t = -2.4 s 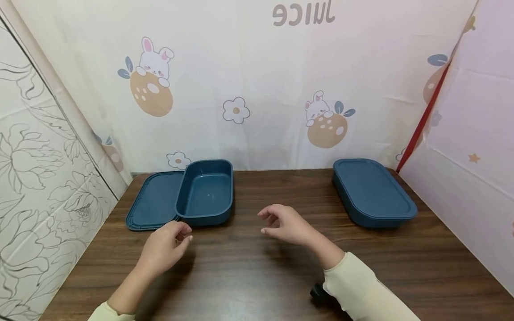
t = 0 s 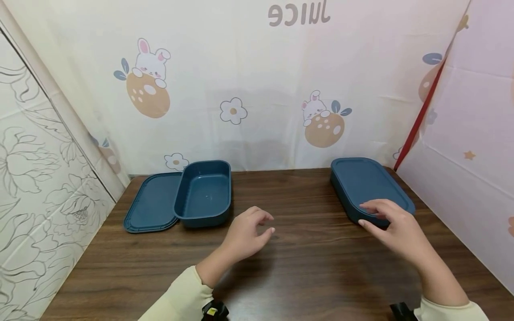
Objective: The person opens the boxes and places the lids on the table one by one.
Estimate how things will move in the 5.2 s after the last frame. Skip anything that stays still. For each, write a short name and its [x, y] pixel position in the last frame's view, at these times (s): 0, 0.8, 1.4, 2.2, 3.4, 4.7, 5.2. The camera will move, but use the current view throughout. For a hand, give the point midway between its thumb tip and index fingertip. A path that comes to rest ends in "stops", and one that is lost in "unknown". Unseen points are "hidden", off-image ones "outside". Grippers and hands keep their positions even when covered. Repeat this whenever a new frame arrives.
blue plastic box: [365, 202] [365, 202] [365, 202] [365, 202] [367, 206] [362, 211] [359, 212]
blue plastic lid: [371, 186] [371, 186] [371, 186] [371, 186] [370, 189] [363, 196] [360, 197]
left hand: [281, 227] [304, 230] [322, 225] [348, 209] [358, 198] [348, 204] [344, 206]
right hand: [369, 217] [393, 214] [408, 205] [416, 200] unknown

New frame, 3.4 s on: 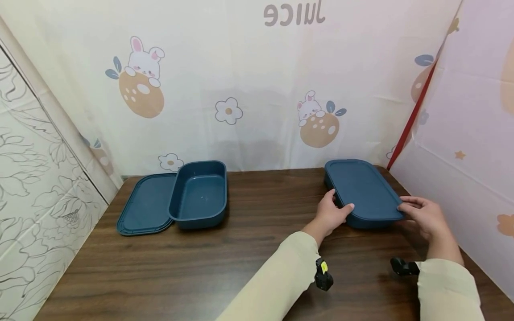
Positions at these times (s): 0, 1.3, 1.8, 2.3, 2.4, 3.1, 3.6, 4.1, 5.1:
blue plastic box: [362, 205] [357, 210] [355, 212] [349, 212] [348, 212] [334, 213] [324, 217] [314, 220] [294, 225]
blue plastic lid: [365, 189] [358, 195] [355, 196] [350, 197] [349, 197] [334, 199] [324, 203] [314, 206] [294, 211]
left hand: [353, 198] [343, 203] [339, 206] [334, 206] [332, 207] [317, 210] [306, 215] [295, 218] [273, 227]

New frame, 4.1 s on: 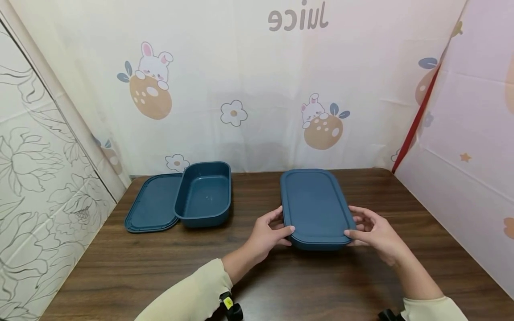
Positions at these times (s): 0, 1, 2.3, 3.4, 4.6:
blue plastic box: [316, 220] [296, 225] [275, 233] stops
blue plastic lid: [316, 206] [296, 211] [274, 218] stops
left hand: [297, 218] [276, 227] [254, 236] [254, 236] [259, 254]
right hand: [356, 222] [336, 227] [311, 235] [313, 234] [299, 253]

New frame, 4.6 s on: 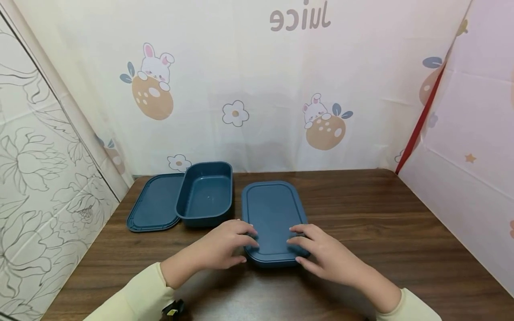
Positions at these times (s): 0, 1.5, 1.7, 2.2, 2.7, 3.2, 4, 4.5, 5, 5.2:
blue plastic lid: [275, 220] [275, 220] [275, 219] [276, 217] [278, 215] [280, 214] [284, 207] [288, 204] [293, 198] [297, 196]
left hand: [260, 255] [260, 256] [260, 253] [263, 248] [263, 242] [255, 241] [245, 245] [244, 245] [245, 240] [246, 240]
right hand: [300, 254] [290, 262] [290, 259] [291, 253] [297, 250] [302, 250] [313, 240] [318, 236] [329, 231] [334, 229]

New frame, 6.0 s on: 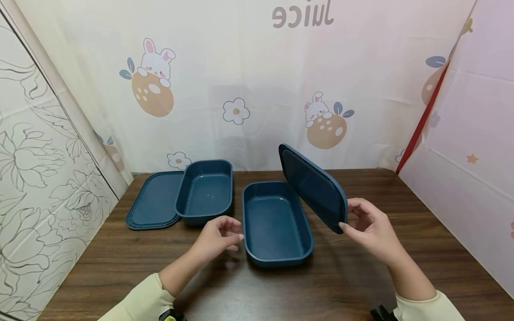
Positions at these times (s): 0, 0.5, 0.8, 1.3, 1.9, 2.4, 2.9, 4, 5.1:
blue plastic box: [276, 226] [276, 226] [276, 225] [275, 225] [275, 224] [275, 221] [277, 219] [291, 215] [301, 212]
blue plastic lid: [313, 187] [320, 186] [323, 186] [327, 190] [331, 191] [333, 193] [336, 192] [349, 189] [361, 187]
left hand: [250, 233] [252, 228] [252, 227] [253, 228] [252, 228] [253, 226] [255, 223] [269, 217] [282, 213]
right hand: [350, 217] [353, 215] [355, 213] [358, 214] [362, 214] [363, 215] [366, 214] [377, 211] [387, 206]

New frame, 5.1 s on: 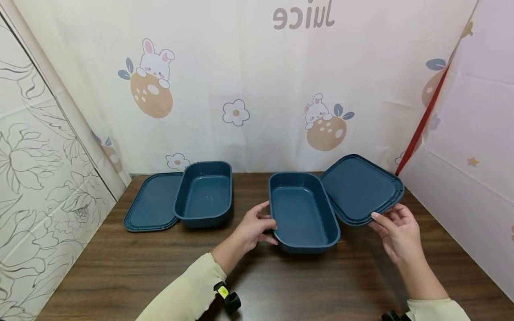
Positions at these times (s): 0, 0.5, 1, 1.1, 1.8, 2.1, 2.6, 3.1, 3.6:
blue plastic box: [303, 214] [307, 210] [310, 206] [311, 205] [316, 200] [317, 198] stops
blue plastic lid: [361, 189] [366, 186] [371, 184] [371, 185] [371, 184] [372, 186] [371, 188] [369, 193] hidden
left hand: [282, 215] [287, 211] [292, 207] [293, 206] [299, 202] [301, 201] [303, 200] stops
right hand: [388, 208] [393, 204] [395, 202] [394, 202] [392, 200] [391, 201] [390, 208] [403, 215] unknown

